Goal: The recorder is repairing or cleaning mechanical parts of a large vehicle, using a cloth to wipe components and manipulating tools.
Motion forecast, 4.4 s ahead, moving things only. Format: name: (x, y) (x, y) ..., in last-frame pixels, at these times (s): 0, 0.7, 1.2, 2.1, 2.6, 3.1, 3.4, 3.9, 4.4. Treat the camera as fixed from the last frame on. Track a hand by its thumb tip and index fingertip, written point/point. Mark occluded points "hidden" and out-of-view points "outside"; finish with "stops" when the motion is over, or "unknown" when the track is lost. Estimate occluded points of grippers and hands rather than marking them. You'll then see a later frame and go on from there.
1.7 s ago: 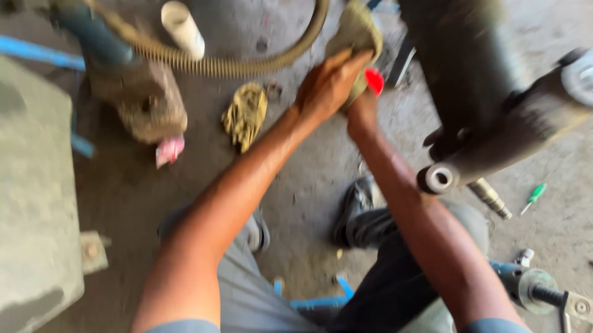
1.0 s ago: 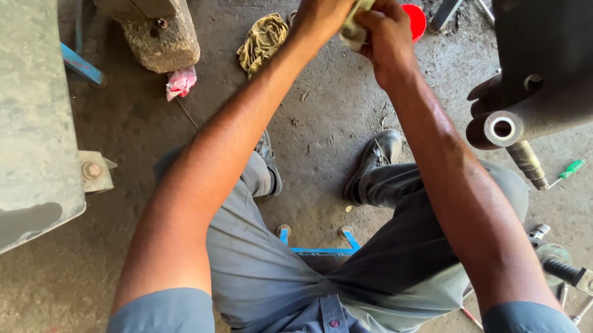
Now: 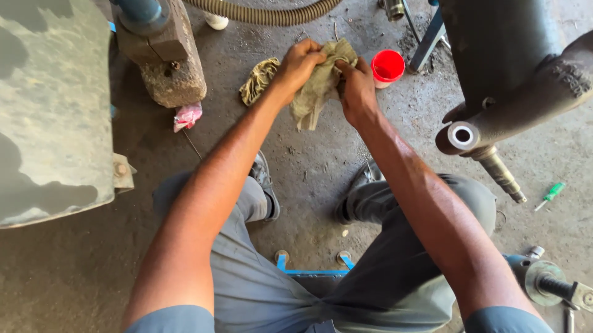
olive-beige wiping cloth: (321, 81) (335, 115) (366, 48) (373, 54) (383, 42) (389, 52) (384, 43) (389, 46) (367, 62)
left hand: (323, 49)/(323, 56) (333, 52)/(335, 38) (366, 10)/outside (360, 60)/(355, 39) (364, 67)/(361, 50) (364, 59)/(364, 46) (361, 58)/(361, 47) (361, 56)/(361, 46) (362, 50)/(361, 40)
right hand: (340, 62)/(337, 54) (334, 71)/(334, 58) (369, 7)/outside (400, 53)/(391, 54) (391, 38)/(391, 34) (411, 36)/(411, 25) (397, 22)/(399, 20) (411, 30)/(405, 25) (401, 25)/(387, 28)

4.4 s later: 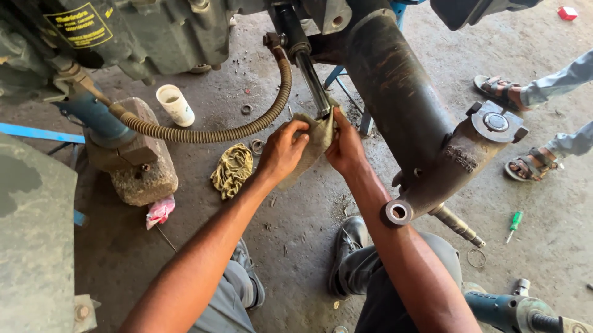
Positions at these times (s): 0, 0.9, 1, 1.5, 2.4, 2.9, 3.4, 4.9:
olive-beige wiping cloth: (315, 143) (312, 104) (309, 105) (284, 156) (318, 142) (314, 149) (314, 146) (317, 117)
left hand: (308, 136)/(306, 127) (307, 139)/(304, 130) (306, 138)/(304, 130) (282, 121)/(289, 128) (327, 109)/(328, 114) (331, 111)/(329, 115) (328, 107)/(327, 114) (336, 119)/(335, 124)
right hand: (338, 110)/(327, 114) (326, 119)/(324, 94) (326, 119)/(325, 93) (296, 151)/(286, 139) (339, 127)/(338, 119) (335, 131)/(332, 117) (334, 132)/(331, 112) (317, 137)/(329, 124)

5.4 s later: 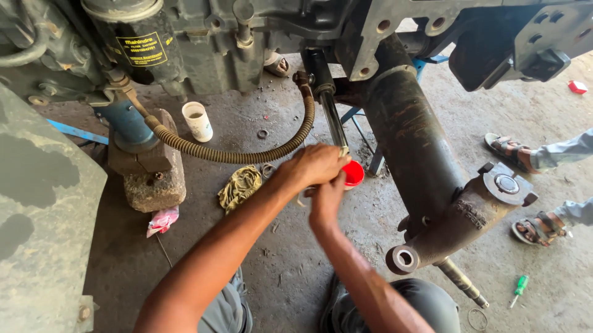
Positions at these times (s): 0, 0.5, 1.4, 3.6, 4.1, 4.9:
olive-beige wiping cloth: (310, 190) (308, 103) (290, 64) hidden hidden (303, 162)
left hand: (350, 155)/(337, 163) (295, 89)/(304, 84) (269, 87)/(269, 82) unknown
right hand: (323, 169)/(326, 167) (311, 107)/(315, 100) (305, 45)/(308, 45) unknown

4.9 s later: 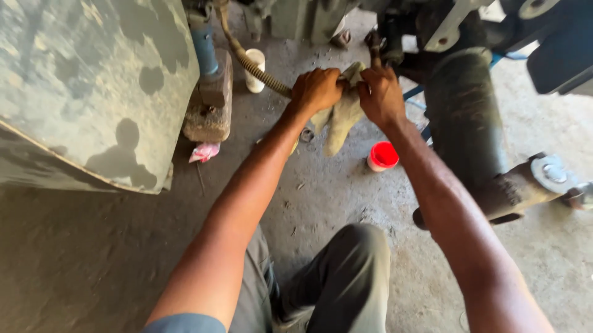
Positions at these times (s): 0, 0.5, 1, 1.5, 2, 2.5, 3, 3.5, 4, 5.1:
olive-beige wiping cloth: (343, 111) (336, 115) (334, 121) (333, 121) (340, 117) (336, 128) stops
left hand: (344, 83)/(336, 82) (329, 84)/(324, 85) (326, 86)/(321, 87) (327, 86)/(321, 84) (333, 83)/(322, 83) (328, 85)/(321, 84) stops
right hand: (361, 85)/(361, 81) (348, 79)/(350, 67) (336, 93)/(337, 84) (338, 97)/(338, 92) (364, 73)/(369, 66) (342, 95)/(343, 87) stops

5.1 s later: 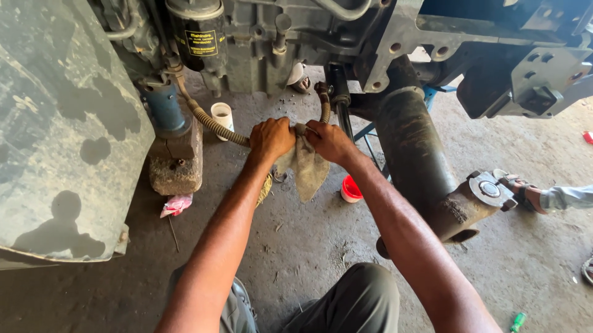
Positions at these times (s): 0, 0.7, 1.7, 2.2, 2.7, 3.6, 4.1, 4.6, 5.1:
olive-beige wiping cloth: (307, 164) (306, 165) (312, 142) (310, 127) (303, 135) (281, 128) (318, 128) stops
left hand: (291, 127)/(285, 128) (291, 128)/(285, 129) (310, 128)/(306, 127) (313, 109)/(322, 107) (319, 129)/(312, 116) (319, 103)/(317, 106) (304, 106)/(306, 100) (296, 104)/(308, 106) (298, 106)/(308, 109)
right hand: (306, 133)/(308, 131) (306, 134)/(307, 132) (311, 98)/(299, 96) (331, 80)/(315, 73) (310, 88)/(316, 71) (295, 108)/(293, 74) (292, 112)/(290, 83) (291, 134)/(294, 107) (296, 142)/(296, 116)

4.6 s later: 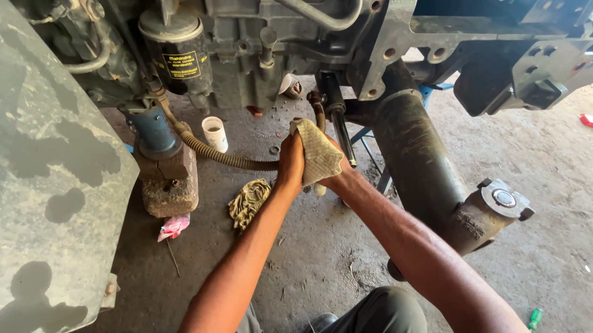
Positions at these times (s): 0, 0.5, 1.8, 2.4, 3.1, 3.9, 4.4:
olive-beige wiping cloth: (317, 154) (319, 155) (317, 148) (315, 145) (296, 127) (306, 131) (307, 134)
left hand: (296, 130)/(309, 129) (298, 131)/(308, 131) (297, 134)/(310, 132) (297, 127)/(296, 117) (292, 118)/(295, 109) (296, 119)/(293, 117) (301, 120)/(294, 120)
right hand: (293, 162)/(294, 133) (298, 168)/(296, 140) (298, 151)/(294, 124) (293, 152)/(290, 121) (306, 158)/(290, 126) (300, 162)/(290, 143) (298, 159)/(293, 146)

